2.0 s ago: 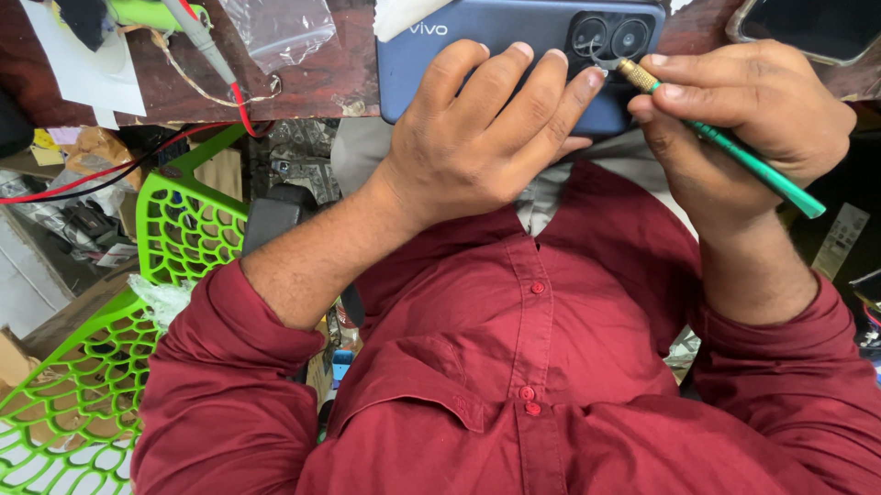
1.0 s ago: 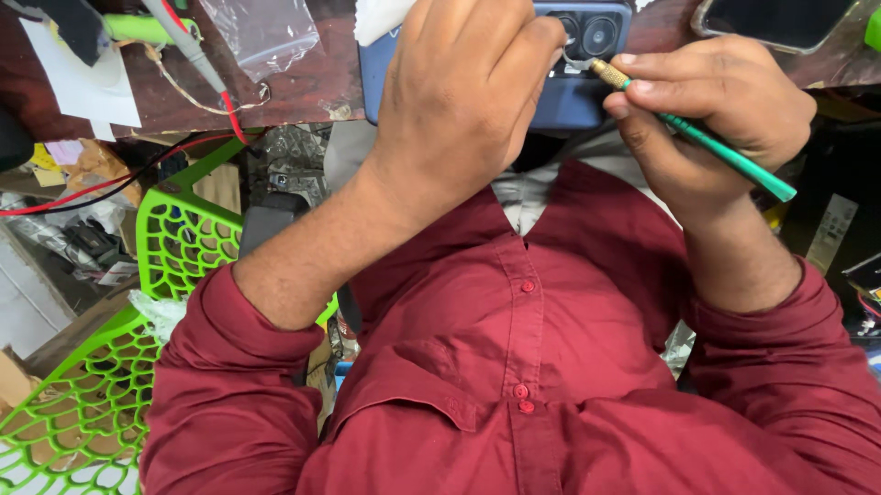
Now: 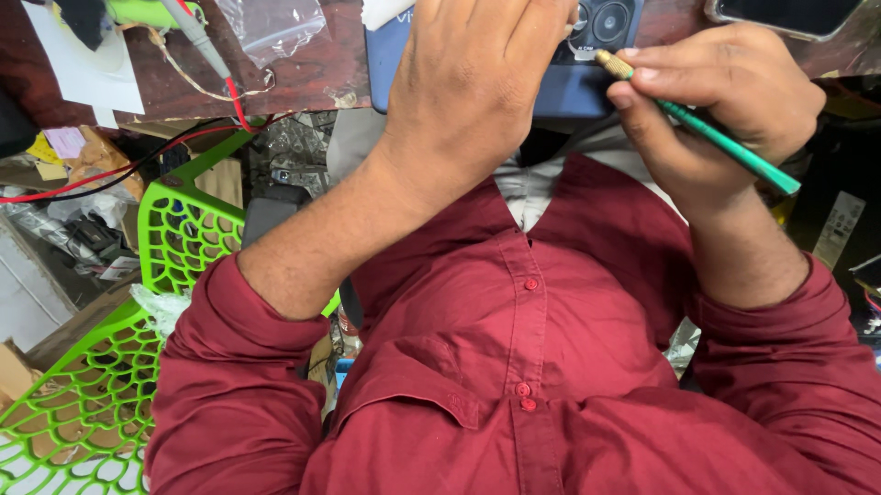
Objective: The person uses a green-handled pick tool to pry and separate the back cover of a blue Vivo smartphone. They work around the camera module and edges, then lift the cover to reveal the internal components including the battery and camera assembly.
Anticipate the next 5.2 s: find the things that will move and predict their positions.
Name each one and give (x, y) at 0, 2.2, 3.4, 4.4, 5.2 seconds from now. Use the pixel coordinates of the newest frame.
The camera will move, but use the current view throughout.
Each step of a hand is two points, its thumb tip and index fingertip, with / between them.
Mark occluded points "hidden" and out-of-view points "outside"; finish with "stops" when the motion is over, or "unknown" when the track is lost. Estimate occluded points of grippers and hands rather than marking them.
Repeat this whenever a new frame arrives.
green-handled pick tool: (697, 124) (727, 126) (765, 107) (742, 102) (753, 118)
left hand: (542, 46)/outside (534, 43)/(550, 9) (526, 227)/(515, 218) (495, 194)/(560, 148) (577, 181)/(580, 155)
right hand: (619, 86)/(639, 82) (668, 57)/(707, 52) (713, 63)/(705, 31) (672, 50)/(684, 42) (678, 58)/(696, 60)

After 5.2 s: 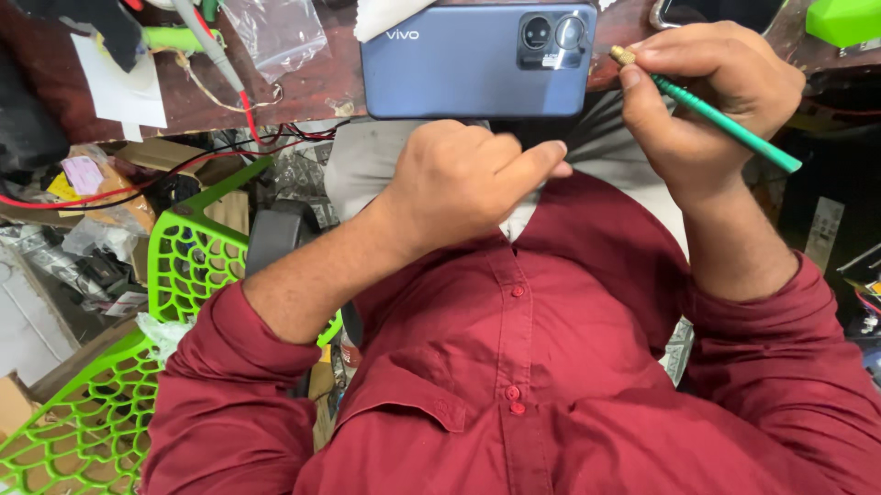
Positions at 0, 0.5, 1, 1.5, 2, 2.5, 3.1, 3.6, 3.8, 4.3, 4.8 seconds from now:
green-handled pick tool: (703, 110) (703, 122) (702, 127) (698, 133) (704, 128) (691, 128) (706, 123) stops
left hand: (553, 174)/(553, 148) (560, 136)/(555, 33) stops
right hand: (633, 63)/(648, 63) (630, 80)/(645, 80) (626, 91)/(637, 81) (623, 99)/(639, 90) (629, 93)/(645, 87) (620, 97)/(637, 92) (626, 94)/(645, 86) (620, 96)/(644, 87) (627, 93)/(646, 90) (630, 93)/(649, 87) (627, 92)/(645, 94)

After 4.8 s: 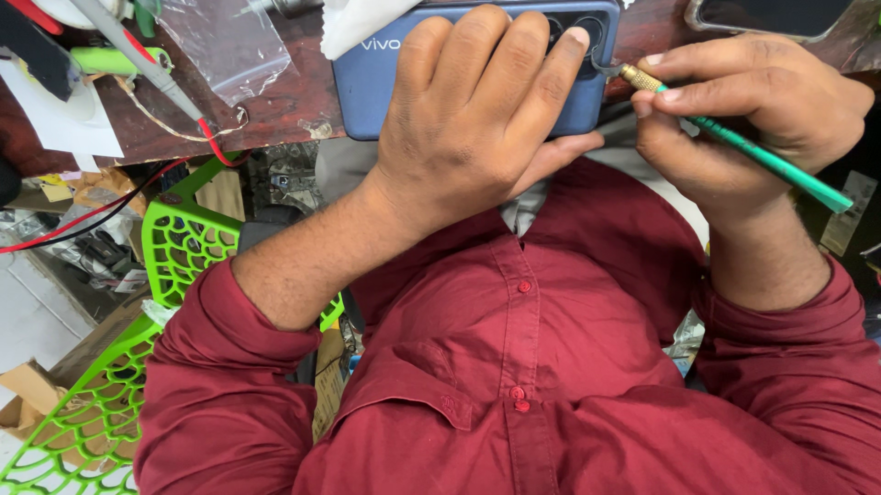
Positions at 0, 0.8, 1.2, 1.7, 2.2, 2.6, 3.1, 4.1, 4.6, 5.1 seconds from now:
green-handled pick tool: (731, 138) (723, 126) (732, 112) (732, 120) (730, 122) (724, 123) (719, 119) (719, 110) (767, 92) (768, 97)
left hand: (565, 148)/(560, 35) (568, 144)/(559, 64) (565, 140)/(575, 55) (568, 149)/(572, 41) (567, 151)/(563, 38) (571, 148)/(569, 31) (567, 146)/(566, 40) (551, 154)/(575, 12) (553, 152)/(571, 17) (572, 144)/(602, 57)
right hand: (647, 96)/(669, 101) (634, 94)/(656, 97) (641, 78)/(667, 79) (643, 83)/(667, 86) (636, 82)/(662, 86) (637, 92)/(658, 92) (635, 92)/(654, 91) (629, 66)/(650, 74) (692, 54)/(731, 40) (692, 63)/(736, 40)

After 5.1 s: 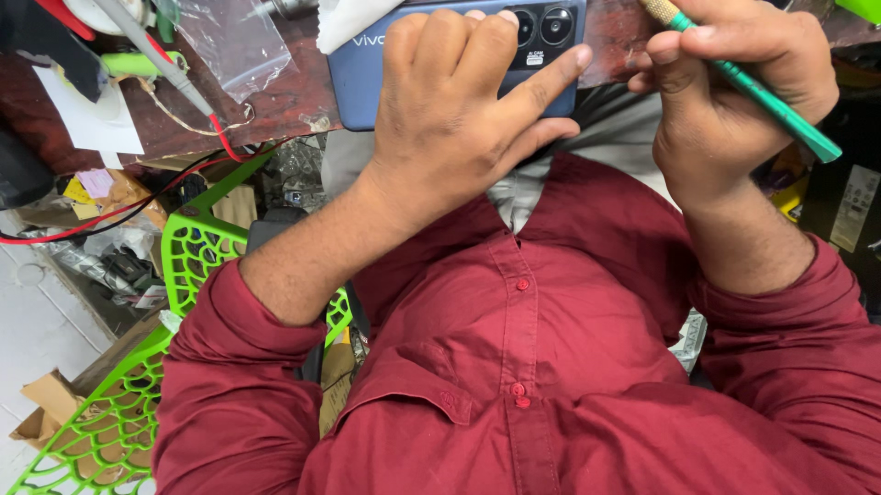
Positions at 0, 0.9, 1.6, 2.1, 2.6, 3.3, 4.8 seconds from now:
green-handled pick tool: (739, 78) (800, 83) outside hidden hidden hidden hidden
blue Vivo smartphone: (456, 62) (458, 54) (458, 54) (458, 54) (448, 59) (456, 71) (589, 266)
left hand: (556, 133)/(578, 47) (487, 213)/(501, 199) (494, 217)/(525, 188) (486, 205)/(524, 174) (475, 153)/(460, 75) (457, 118)/(449, 24) (488, 449)/(469, 407)
right hand: (664, 49)/(705, 26) (736, 51)/(764, 49) (629, 35)/(635, 49) unknown

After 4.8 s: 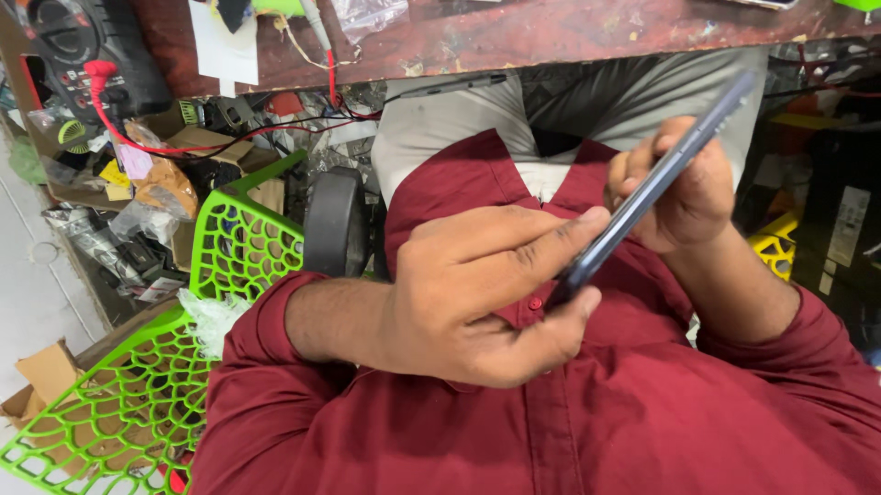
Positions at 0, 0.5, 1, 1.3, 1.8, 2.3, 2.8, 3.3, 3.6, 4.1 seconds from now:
blue Vivo smartphone: (650, 193) (678, 174) (653, 153) (659, 138) (658, 142) (660, 142) (657, 143) (663, 137) (658, 142) (656, 139)
left hand: (587, 289)/(596, 213) (552, 186)/(540, 164) (509, 138)/(537, 129) (531, 142)/(542, 109) (531, 156)/(542, 123) (513, 157)/(541, 124) (541, 165)/(547, 126) (518, 159)/(545, 124) (540, 164)/(542, 134) (539, 158)/(541, 129)
right hand: (701, 169)/(667, 156) (729, 182)/(707, 162) (721, 150)/(682, 121) (725, 150)/(699, 123) (723, 151)/(701, 131) (735, 149)/(713, 121) (730, 149)/(720, 102) (735, 132)/(728, 84) (728, 143)/(720, 100) (729, 138)/(719, 98)

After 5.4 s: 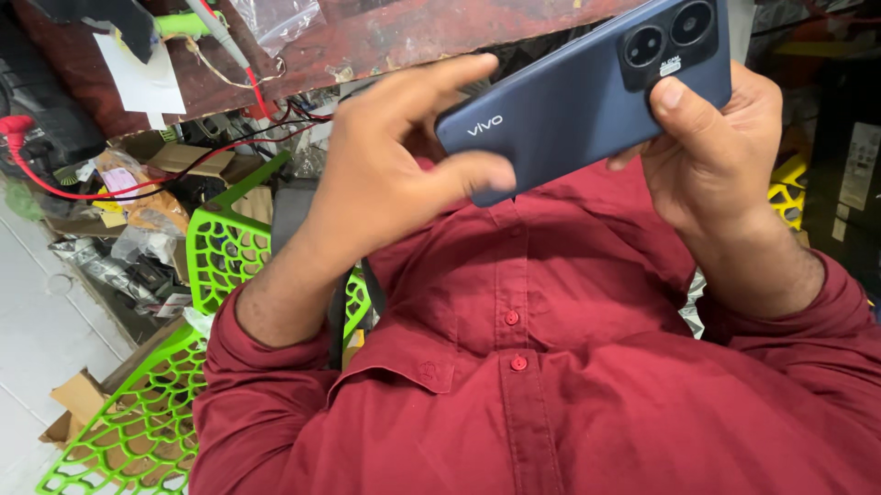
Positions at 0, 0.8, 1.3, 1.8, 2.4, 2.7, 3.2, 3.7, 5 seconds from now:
blue Vivo smartphone: (585, 99) (622, 74) (587, 91) (557, 131) (536, 115) (532, 112) (510, 99) (482, 169) (460, 198)
dark blue phone back cover: hidden hidden hidden hidden hidden hidden (567, 63) (663, 83) (647, 97)
left hand: (489, 149)/(482, 68) (549, 168)/(538, 120) (549, 146)/(558, 64) (547, 200)/(535, 60) (545, 169)/(490, 31) (543, 168)/(490, 22) (531, 162)/(471, 12) (438, 247)/(530, 73) (386, 280)/(546, 110)
right hand: (672, 84)/(644, 86) (633, 104)/(642, 30) (625, 85)/(626, 1) (553, 157)/(547, 64) (552, 198)/(530, 100) (549, 195)/(536, 96) (574, 166)/(578, 69) (783, 78)/(606, 64) (755, 115)/(596, 77)

